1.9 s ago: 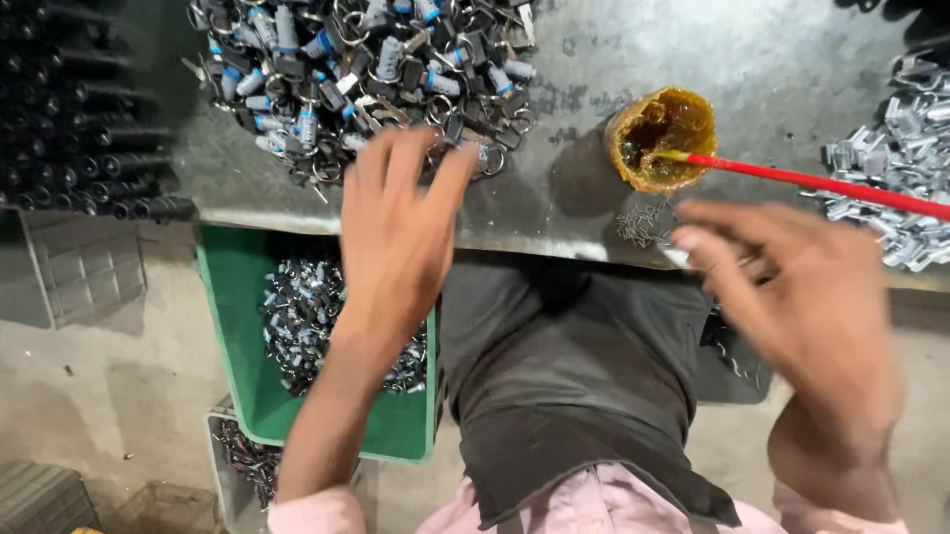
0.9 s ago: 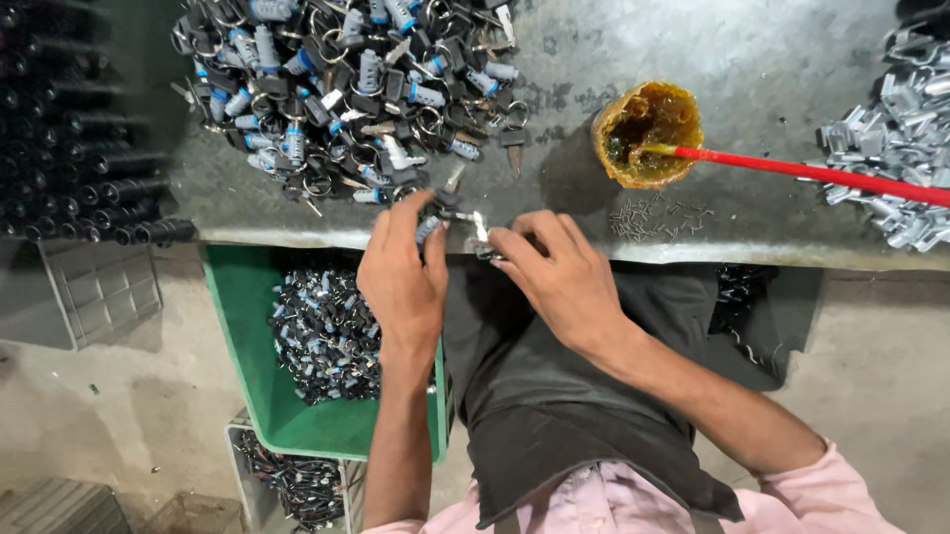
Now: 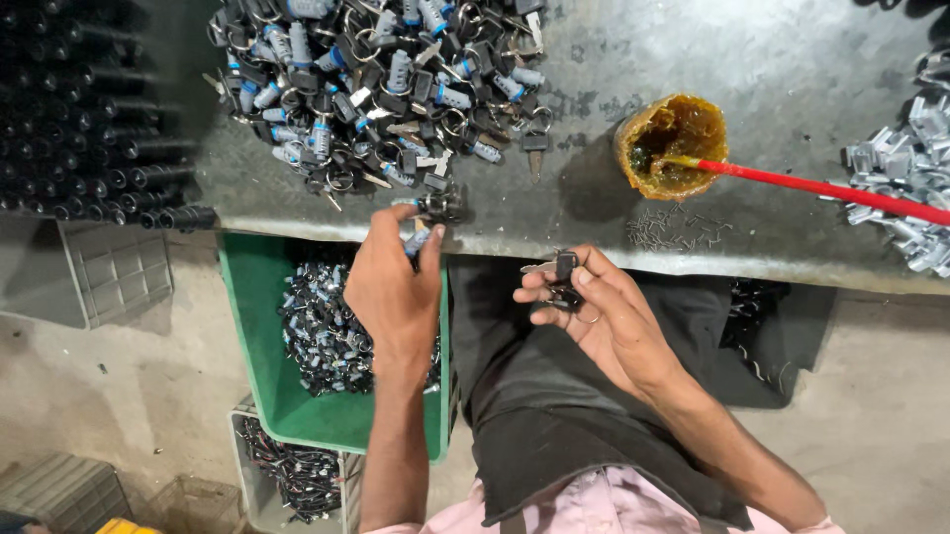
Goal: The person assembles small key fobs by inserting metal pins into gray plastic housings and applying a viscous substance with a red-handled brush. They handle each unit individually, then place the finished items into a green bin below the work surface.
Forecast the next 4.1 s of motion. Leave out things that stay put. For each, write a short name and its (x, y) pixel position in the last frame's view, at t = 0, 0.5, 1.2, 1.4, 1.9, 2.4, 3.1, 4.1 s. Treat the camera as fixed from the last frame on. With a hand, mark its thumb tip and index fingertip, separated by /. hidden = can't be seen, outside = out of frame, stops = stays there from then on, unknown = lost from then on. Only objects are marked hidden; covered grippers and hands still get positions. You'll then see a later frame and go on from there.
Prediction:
gray lock cylinder with keys: (416, 242) (385, 248) (419, 241) (364, 61) outside hidden hidden hidden
bunch of black-headed keys: (563, 282) (573, 280) (629, 334) (695, 337) hidden hidden hidden hidden
gray lock cylinder with keys: hidden hidden hidden hidden hidden hidden (312, 189) (563, 305)
left hand: (436, 230)/(404, 209) (406, 222)/(396, 218) (442, 223)/(437, 208) (366, 76)/(364, 54) outside (199, 87)/(195, 51) (311, 174)/(313, 139) (551, 327)/(563, 302)
right hand: (581, 272)/(557, 271) (590, 271)/(566, 269) (644, 317)/(618, 308) (720, 324)/(689, 310) outside outside (777, 250)/(746, 208) (582, 321)/(591, 306)

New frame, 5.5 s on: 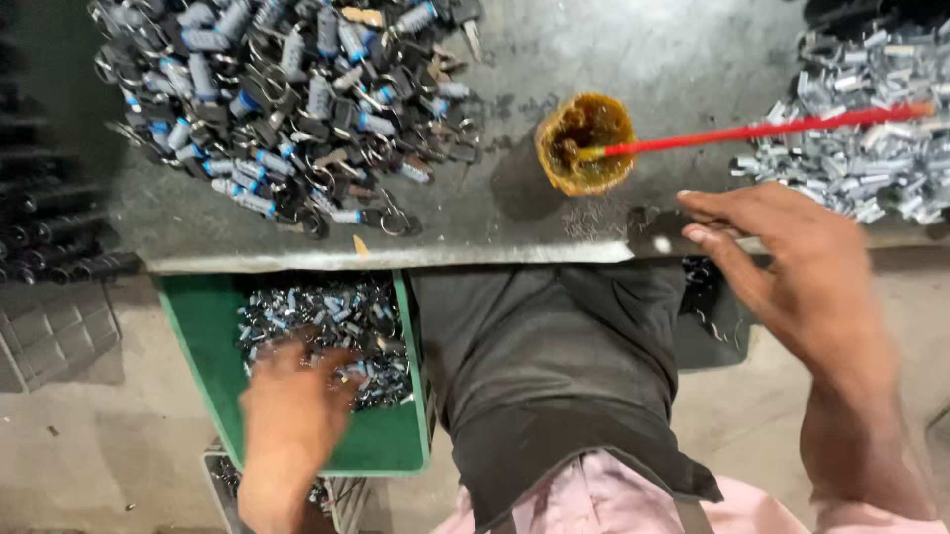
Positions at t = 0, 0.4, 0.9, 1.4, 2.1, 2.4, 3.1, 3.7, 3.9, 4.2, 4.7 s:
red-handled brush: (754, 132) (754, 132) (754, 132) (754, 132) (754, 132) (754, 132) (754, 132) (730, 161) (728, 187) (702, 158) (702, 158)
gray lock cylinder with keys: hidden hidden (341, 212) (364, 247) (495, 213) (500, 276) (525, 292) (519, 182) (521, 181) (513, 207) hidden
left hand: (355, 374)/(344, 343) (378, 237)/(367, 203) (346, 227)/(330, 204) (372, 241)/(379, 227) (510, 221)/(496, 210) (502, 281)/(521, 254) (521, 305)/(501, 296) (519, 205)/(501, 193) (526, 201)/(504, 191) (512, 242)/(487, 232) (383, 228)/(401, 188)
right hand: (691, 231)/(690, 189) (674, 261)/(674, 210) (623, 288)/(620, 273) (517, 270)/(517, 269) (569, 247)/(575, 244) (555, 284)/(561, 274) (541, 304)/(563, 276) (726, 154)/(730, 144) (757, 177)/(759, 168) (661, 216)/(666, 189) (518, 266)/(511, 232)

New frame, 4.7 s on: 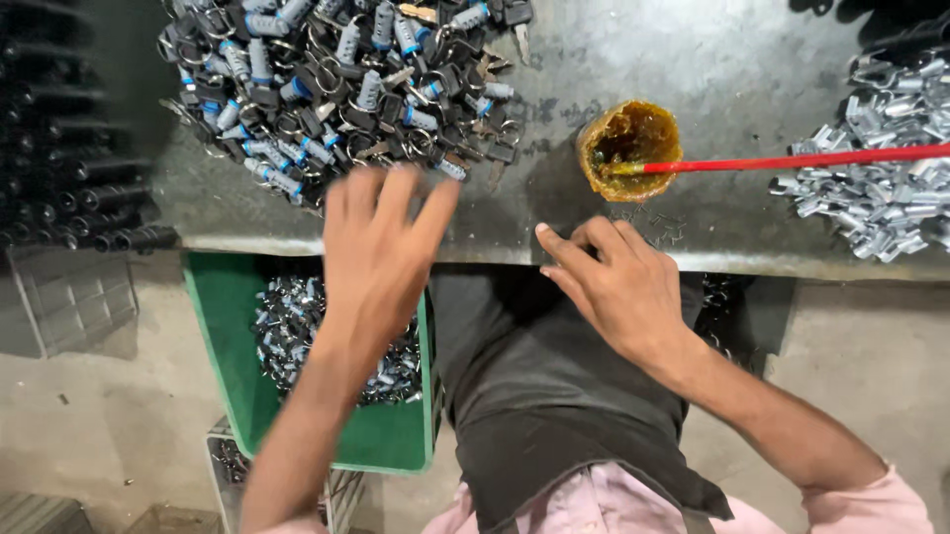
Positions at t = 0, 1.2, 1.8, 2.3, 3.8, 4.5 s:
red-handled brush: (784, 162) (784, 162) (798, 184) (786, 205) (782, 131) (782, 131)
gray lock cylinder with keys: hidden (542, 294) (563, 200) (553, 236) hidden hidden
gray lock cylinder with keys: hidden hidden hidden hidden (533, 260) (572, 286)
left hand: (420, 224)/(443, 185) (531, 303)/(551, 283) (544, 212)/(558, 199) (548, 264)/(563, 232) (516, 261)/(554, 243) (553, 295)/(579, 273)
right hand: (549, 274)/(546, 239) (559, 312)/(573, 293) (786, 173)/(791, 172) (855, 224)/(848, 215) (610, 282)/(605, 267) (589, 297)/(600, 285)

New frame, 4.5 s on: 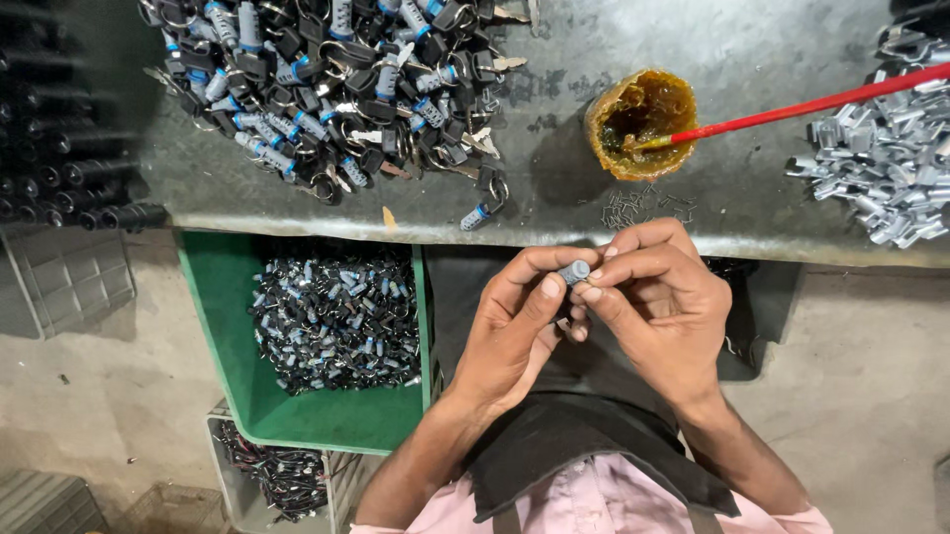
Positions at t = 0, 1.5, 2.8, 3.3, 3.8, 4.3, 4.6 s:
red-handled brush: (794, 110) (804, 165) (803, 114) stops
gray lock cylinder with keys: (574, 274) (583, 217) hidden hidden hidden hidden hidden
gray lock cylinder with keys: (477, 217) (477, 217) (423, 264) (536, 275) (557, 239) (554, 281) (562, 280)
left hand: (555, 283)/(583, 260) (557, 229)/(573, 213) (444, 251)/(446, 246) (574, 283)/(572, 282) (556, 243)/(563, 234) (552, 295)/(568, 269) (557, 298)/(576, 271)
right hand: (593, 286)/(605, 273) (822, 167)/(819, 161) (587, 275)/(586, 260) (591, 291)/(604, 279) (603, 267)/(617, 258) (579, 290)/(592, 281) (582, 292)/(591, 282)

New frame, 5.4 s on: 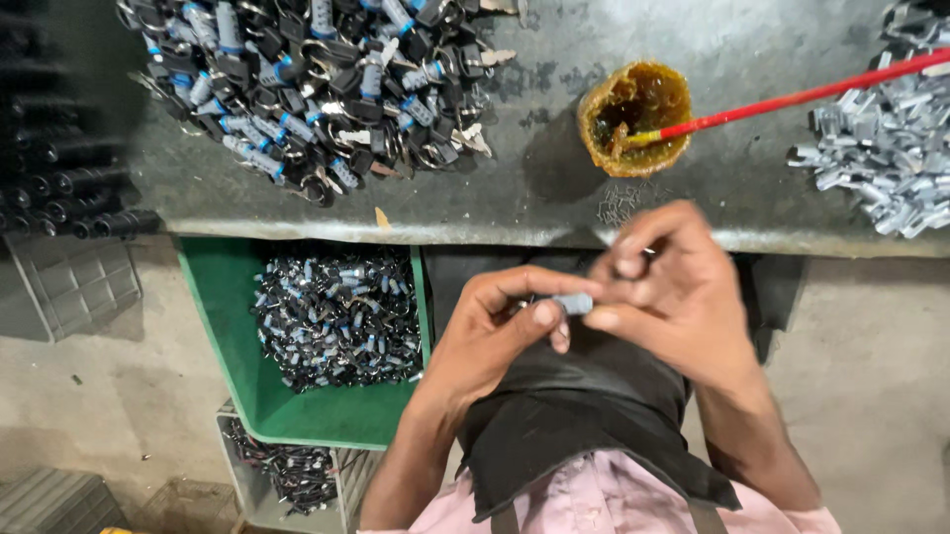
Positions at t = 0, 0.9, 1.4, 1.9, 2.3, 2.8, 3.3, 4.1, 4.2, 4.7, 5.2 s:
red-handled brush: (791, 98) (799, 179) (793, 156) (793, 156) (793, 156) (793, 156) (793, 156) (812, 187) (821, 197) (797, 105) (797, 105)
gray lock cylinder with keys: (570, 304) (591, 185) hidden hidden hidden hidden hidden hidden hidden hidden hidden
gray lock cylinder with keys: hidden hidden hidden hidden (387, 200) (563, 267) (575, 286) (585, 178) (597, 196) hidden hidden
gray lock cylinder with keys: hidden hidden hidden hidden (477, 201) (477, 201) (477, 201) (477, 201) (477, 201) (477, 201) (433, 246)
left hand: (558, 303)/(584, 276) (553, 206)/(576, 193) (411, 321)/(412, 294) (432, 102)/(423, 100) (381, 175)/(396, 174) (551, 285)/(564, 258) (561, 295)/(580, 275) (560, 194)/(583, 186) (563, 200)/(589, 186) (473, 250)/(449, 234) (444, 250)/(456, 235)
right hand: (613, 300)/(651, 239) (845, 202)/(839, 190) (581, 276)/(576, 227) (565, 258)/(563, 242) (598, 276)/(606, 272) (576, 285)/(590, 279) (589, 302)/(608, 285) (871, 199)/(868, 193) (853, 194)/(856, 189) (628, 244)/(628, 206) (568, 260)/(570, 199)

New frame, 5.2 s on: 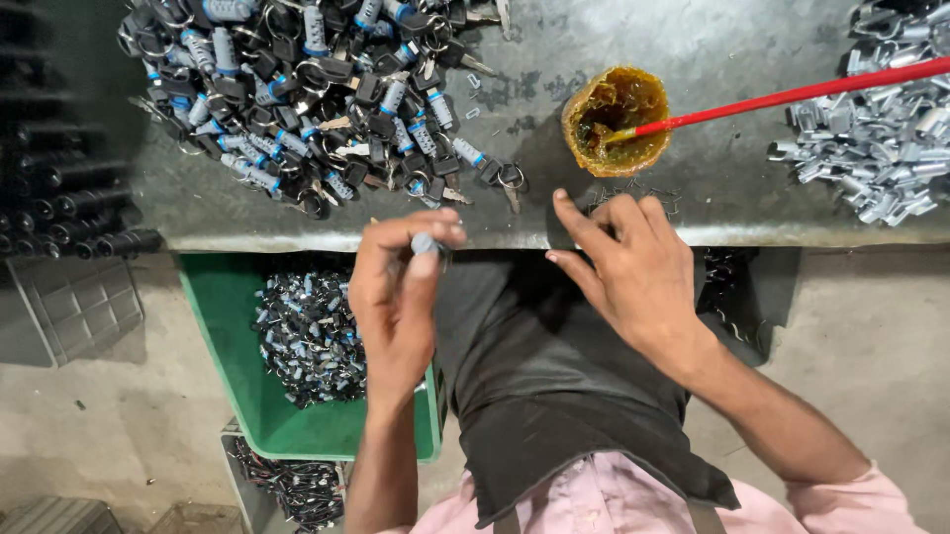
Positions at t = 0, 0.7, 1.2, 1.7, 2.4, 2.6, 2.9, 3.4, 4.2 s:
red-handled brush: (778, 99) (778, 99) (778, 99) (770, 138) (759, 113) stops
gray lock cylinder with keys: (425, 246) (526, 278) (545, 281) (558, 221) (505, 347) hidden hidden hidden hidden
gray lock cylinder with keys: (469, 153) (469, 153) (469, 153) (469, 153) (469, 153) (469, 153) (493, 206) (527, 283) (544, 287)
left hand: (435, 250)/(447, 236) (524, 289)/(538, 257) (527, 290)/(551, 268) (537, 241)/(544, 224) (483, 346)/(496, 312) (412, 319)/(412, 299) (462, 161)/(468, 135) (510, 286)/(535, 272) (522, 288)/(554, 274)
right hand: (558, 260)/(559, 201) (559, 299)/(571, 288) (563, 295)/(575, 282) (765, 162)/(778, 139) (662, 245)/(660, 215) (579, 258)/(575, 214) (568, 256)/(563, 202) (565, 295)/(573, 282) (557, 297)/(575, 283)

